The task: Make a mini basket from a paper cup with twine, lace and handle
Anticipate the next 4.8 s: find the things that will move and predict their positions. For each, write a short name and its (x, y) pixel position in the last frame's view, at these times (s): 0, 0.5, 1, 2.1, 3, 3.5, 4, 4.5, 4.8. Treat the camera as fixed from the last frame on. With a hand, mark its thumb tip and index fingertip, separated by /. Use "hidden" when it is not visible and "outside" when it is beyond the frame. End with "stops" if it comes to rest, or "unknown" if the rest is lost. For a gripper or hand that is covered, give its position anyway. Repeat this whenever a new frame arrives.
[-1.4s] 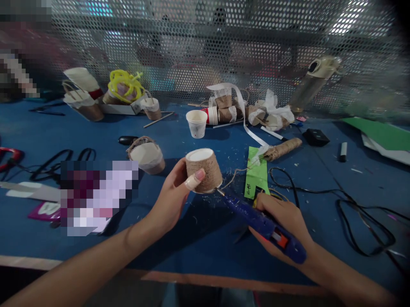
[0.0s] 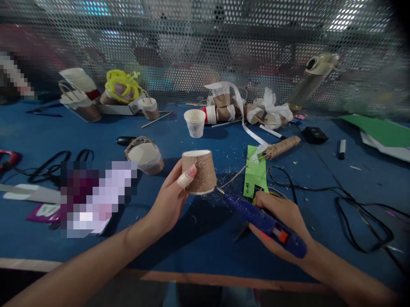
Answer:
twine-wrapped paper cup: (199, 172) (201, 171) (201, 172) (213, 178) (206, 178) (211, 182) (214, 184) (217, 185) (218, 186)
blue hot glue gun: (266, 223) (268, 223) (271, 218) (268, 189) (285, 191) (285, 190) (284, 190) (280, 191) (277, 191)
strand of jute twine: (233, 177) (234, 176) (234, 176) (235, 190) (233, 199) (237, 198) (239, 198) stops
left hand: (195, 165)/(201, 159) (194, 164)/(202, 157) (191, 163)/(202, 158) (208, 169)/(213, 164) (215, 177)/(200, 163) (211, 175)/(207, 169) (210, 178)/(211, 171) (212, 180)/(214, 170) (214, 182)/(214, 170)
right hand: (255, 221)/(266, 222) (251, 219)/(268, 225) (252, 217)/(270, 224) (241, 201)/(244, 193) (250, 199)/(252, 200) (251, 196)/(253, 197) (252, 195)/(253, 197) (249, 196)/(252, 195) (249, 197)/(251, 196)

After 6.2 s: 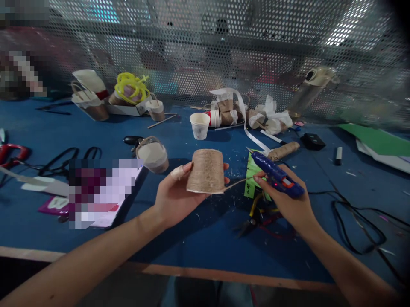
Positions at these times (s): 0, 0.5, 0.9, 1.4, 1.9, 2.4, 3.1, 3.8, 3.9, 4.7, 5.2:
twine-wrapped paper cup: (207, 171) (210, 179) (207, 174) (207, 175) (207, 174) (208, 175) (207, 174) (206, 175) (205, 176) (207, 178) (214, 178)
blue hot glue gun: (275, 173) (330, 205) (301, 193) (307, 187) (273, 219) (268, 222) (268, 218) (268, 220) (268, 222) (273, 208) (264, 198)
strand of jute twine: (240, 182) (242, 221) (234, 202) (238, 177) (238, 183) (238, 184) (239, 184) (239, 185) (240, 185) (240, 178) (227, 200)
left hand: (195, 163)/(217, 159) (207, 168)/(220, 168) (203, 162)/(212, 159) (204, 165)/(207, 156) (206, 168)/(205, 155) (210, 172)/(205, 154) (208, 170)/(203, 151) (206, 169)/(205, 152) (208, 172)/(205, 152) (206, 168)/(209, 156) (213, 168)/(217, 163)
right hand: (258, 178)/(260, 177) (273, 199)/(277, 198) (267, 202)/(273, 198) (270, 191)/(278, 198) (259, 214)/(271, 219) (260, 216)/(270, 221) (263, 216)/(271, 219) (261, 218)/(269, 220) (261, 218)/(269, 221) (259, 205)/(269, 213) (238, 211)/(243, 194)

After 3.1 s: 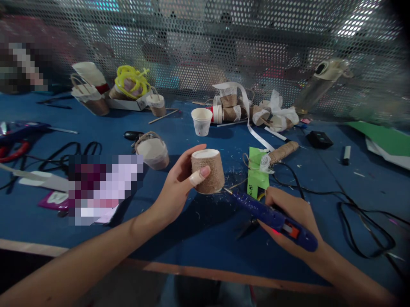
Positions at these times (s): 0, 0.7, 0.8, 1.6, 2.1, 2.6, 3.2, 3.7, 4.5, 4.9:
twine-wrapped paper cup: (208, 171) (207, 173) (206, 174) (207, 176) (215, 176) (218, 177) (219, 180) (221, 181) (224, 183) (225, 184)
blue hot glue gun: (270, 218) (271, 221) (271, 223) (277, 209) (267, 198) (261, 208) (279, 210) (277, 196) (275, 193) (277, 189)
strand of jute twine: (241, 182) (241, 184) (242, 184) (243, 177) (229, 199) (230, 200) (232, 202) (239, 199) (243, 197) (247, 195)
left hand: (209, 167)/(204, 148) (207, 167)/(206, 149) (209, 170)/(207, 149) (207, 165)/(211, 153) (214, 166)/(218, 160) (219, 168)/(223, 164) (222, 174)/(218, 162) (222, 177)/(217, 162) (226, 183)/(221, 162) (226, 183)/(223, 162)
right hand: (265, 216)/(274, 220) (263, 219)/(272, 221) (263, 219)/(272, 222) (261, 205)/(272, 213) (240, 211)/(245, 193) (235, 212)/(249, 203) (246, 208)/(256, 200) (248, 200)/(253, 194) (248, 198)/(254, 194) (249, 196)/(257, 192)

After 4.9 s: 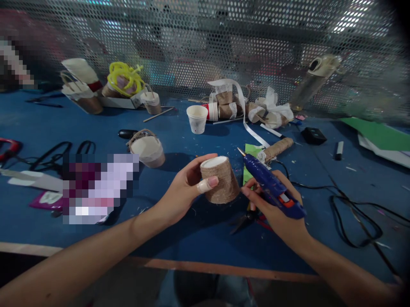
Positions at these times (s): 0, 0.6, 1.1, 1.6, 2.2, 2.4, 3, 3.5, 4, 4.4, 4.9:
twine-wrapped paper cup: (220, 180) (219, 180) (206, 166) (203, 167) (201, 165) (202, 166) (203, 168) (202, 174) (198, 183) stops
blue hot glue gun: (270, 184) (268, 182) (266, 184) (264, 208) (277, 202) (271, 212) (281, 193) (266, 177) (292, 140) (237, 128) (228, 123)
strand of jute twine: (241, 190) (240, 190) (233, 177) (222, 194) (228, 181) (234, 179) (229, 182) (228, 186) (224, 172) stops
left hand: (220, 179)/(217, 159) (215, 176)/(217, 157) (196, 154)/(210, 153) (198, 155)/(209, 155) (196, 158)/(198, 142) (196, 160)/(198, 143) (204, 163)/(201, 151) (206, 171)/(207, 157) (214, 183)/(215, 182) (212, 184)/(215, 184) (211, 185)/(217, 184)
right hand: (244, 191)/(251, 187) (243, 191)/(251, 188) (243, 193)/(248, 185) (242, 212)/(246, 202) (253, 198)/(261, 206) (249, 210)/(261, 218) (253, 194)/(259, 195) (252, 189)/(252, 180) (276, 148)/(281, 149) (237, 134)/(233, 131) (223, 129)/(219, 123)

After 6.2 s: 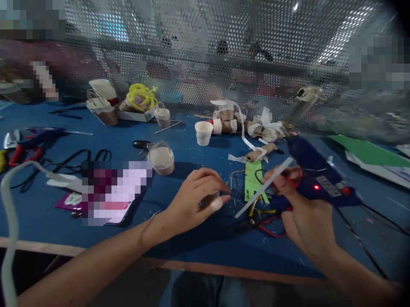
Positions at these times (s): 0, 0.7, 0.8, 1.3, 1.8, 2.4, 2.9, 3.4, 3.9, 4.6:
blue hot glue gun: (317, 173) (285, 187) (291, 192) (286, 189) (278, 165) (289, 167) (306, 169) (271, 170) (263, 171) (271, 170)
translucent glue stick: (264, 188) (243, 186) (247, 189) (245, 198) (251, 194) (250, 201) (250, 209) (231, 227) (231, 230) (231, 225)
left hand: (227, 199)/(230, 196) (242, 232)/(238, 217) (240, 232)/(239, 214) (230, 215)/(236, 205) (224, 213)/(242, 201) (224, 220)/(246, 209) (232, 230)/(251, 214) (235, 229)/(249, 228) (240, 219)/(245, 219) (242, 222)/(234, 212)
right hand: (277, 176)/(287, 177) (241, 200)/(249, 199) (242, 202)/(250, 201) (245, 198)/(251, 204) (266, 179)/(269, 170) (265, 182)/(274, 175) (267, 184)/(284, 168) (263, 190)/(267, 170) (259, 187)/(263, 171) (260, 189)/(264, 173)

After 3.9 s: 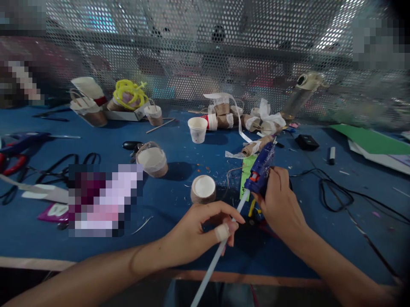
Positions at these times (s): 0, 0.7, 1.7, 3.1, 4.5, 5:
twine-wrapped paper cup: (204, 190) (204, 190) (204, 190) (215, 197) (201, 179) (202, 179)
blue hot glue gun: (261, 168) (270, 168) (260, 166) (261, 177) (260, 218) (259, 220)
translucent glue stick: (222, 247) (223, 241) (242, 242) (339, 242) (330, 246) (329, 254)
left hand: (236, 225)/(242, 224) (238, 228)/(231, 216) (228, 223)/(240, 220) (215, 183)/(219, 177) (203, 171)/(203, 163) (210, 173)/(202, 162)
right hand: (257, 185)/(261, 168) (259, 188)/(262, 171) (255, 187)/(254, 175) (250, 188)/(242, 184) (241, 219)/(253, 225) (244, 221)/(256, 228)

